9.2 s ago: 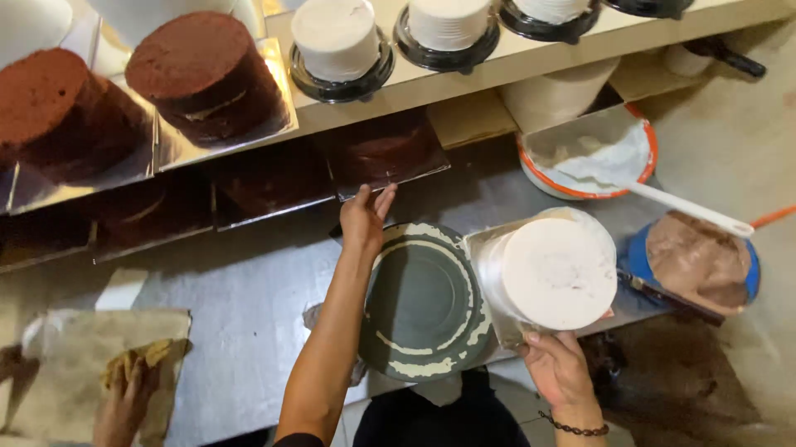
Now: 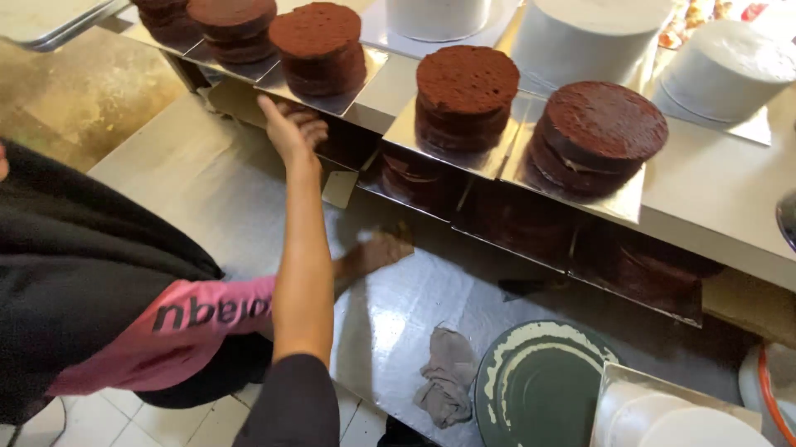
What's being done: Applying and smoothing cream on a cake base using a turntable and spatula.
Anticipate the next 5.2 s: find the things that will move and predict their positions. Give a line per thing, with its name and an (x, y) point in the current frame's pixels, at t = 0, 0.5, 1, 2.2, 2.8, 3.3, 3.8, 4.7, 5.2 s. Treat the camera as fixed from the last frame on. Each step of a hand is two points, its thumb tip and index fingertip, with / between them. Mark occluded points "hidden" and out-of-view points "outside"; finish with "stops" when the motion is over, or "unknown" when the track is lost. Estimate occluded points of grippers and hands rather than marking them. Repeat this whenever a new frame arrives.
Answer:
white frosted cake on a square board: hidden hidden outside (691, 152) (723, 182) stops
dark smooth-topped chocolate cake on a gold board: (595, 139) (595, 139) (595, 139) (595, 139) (595, 139) (595, 139) (595, 139) (595, 139) (572, 140)
reddish-brown layered cake on a gold board: (464, 99) (448, 91) (432, 94) stops
reddish-brown layered cake on a gold board: (318, 50) (338, 63) stops
left hand: (267, 94)/(293, 104) (377, 117)/(393, 115) (485, 184)/(508, 195) (449, 234)/(460, 227) (394, 258)/(401, 247) (330, 185)/(330, 180) (342, 159)/(344, 154) (419, 177)/(427, 169) (486, 163)/(495, 149)

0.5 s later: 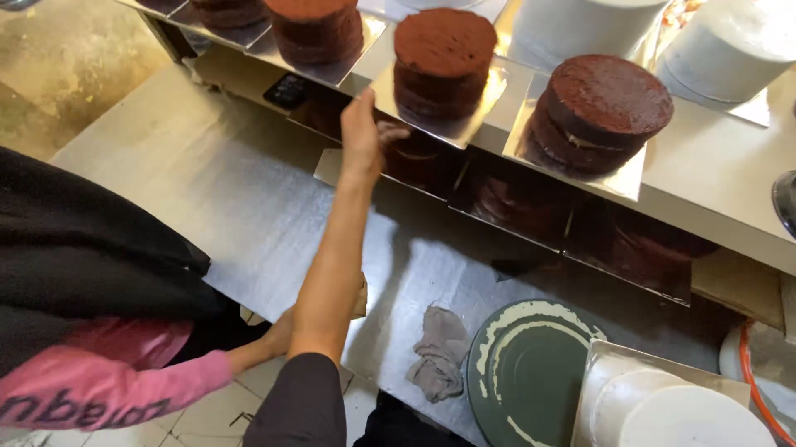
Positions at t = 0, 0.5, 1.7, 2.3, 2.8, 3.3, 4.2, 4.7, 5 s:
white frosted cake on a square board: hidden (702, 438) (687, 126) (718, 156) stops
dark smooth-topped chocolate cake on a gold board: (597, 117) (597, 117) (597, 117) (597, 117) (597, 117) (597, 117) (597, 117) (570, 109) (575, 171)
reddish-brown layered cake on a gold board: (442, 65) (426, 65) stops
left hand: (368, 93)/(385, 91) (480, 160)/(503, 172) (444, 213)/(455, 206) (388, 239)/(395, 229) (321, 166)/(322, 161) (333, 139)/(335, 133) (412, 155)/(421, 147) (481, 139)/(490, 125) (474, 227)/(478, 157)

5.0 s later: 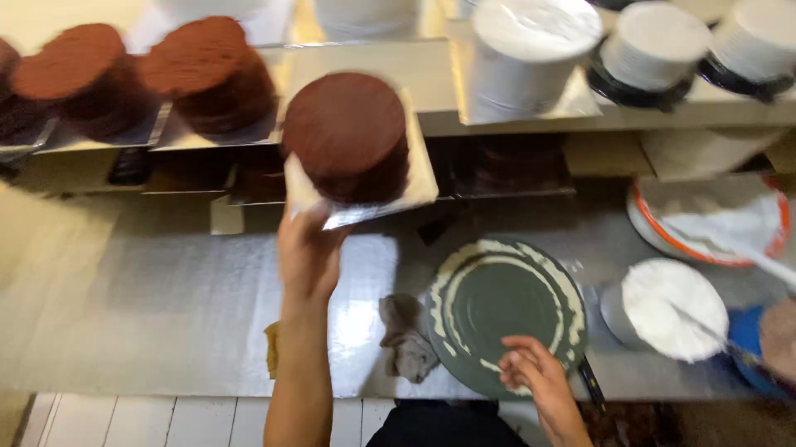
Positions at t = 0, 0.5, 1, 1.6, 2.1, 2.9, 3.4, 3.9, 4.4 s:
dark smooth-topped chocolate cake on a gold board: (350, 139) (466, 311) (529, 290) stops
icing spatula with a dark wooden handle: (734, 350) (734, 350) (734, 350) outside (762, 359) (645, 318) (728, 327) (783, 338) (718, 367)
green cake turntable: (506, 318) (506, 318) (542, 306) (521, 293) stops
left hand: (328, 223)/(309, 153) (431, 361)/(427, 307) (513, 362)/(512, 356) (691, 387)/(655, 342) (721, 371)/(658, 322) (640, 401)/(628, 359) (644, 359)/(616, 313) (670, 361)/(622, 313) (673, 362)/(622, 317)
right hand: (515, 355)/(504, 343) (511, 376)/(508, 345) (757, 362)/(765, 366) outside outside (725, 356)/(712, 341) (783, 344)/(775, 342) outside (792, 404)/(772, 384)

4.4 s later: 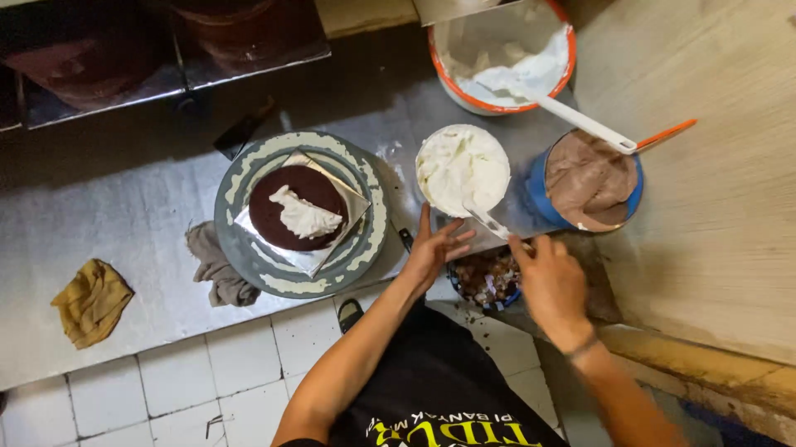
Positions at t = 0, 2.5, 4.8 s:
left hand: (453, 242)/(422, 206) (203, 116)/(208, 117) outside

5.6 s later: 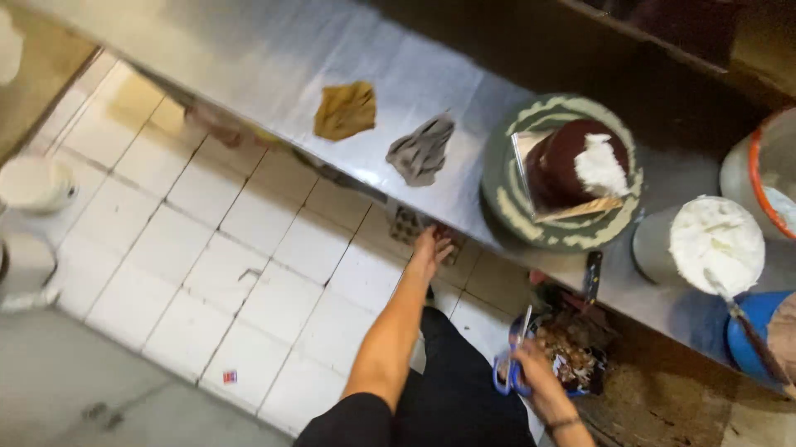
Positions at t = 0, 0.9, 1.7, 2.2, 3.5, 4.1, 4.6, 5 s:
grey cloth: (422, 150) (422, 150) (422, 150) (339, 150) outside outside (104, 424) hidden
blue-handled scissors: (514, 360) (402, 285) hidden hidden hidden hidden hidden hidden
small utensil drawer: (423, 233) (404, 295) hidden hidden hidden hidden hidden hidden
left hand: (431, 229)/(435, 227) (384, 332)/(391, 333) (377, 146)/(365, 127) (338, 169)/(362, 176) outside outside (213, 443)/(195, 446) unknown
right hand: (512, 352)/(509, 339) (451, 310)/(454, 291) (456, 346)/(452, 332) (398, 226)/(398, 207) outside outside unknown

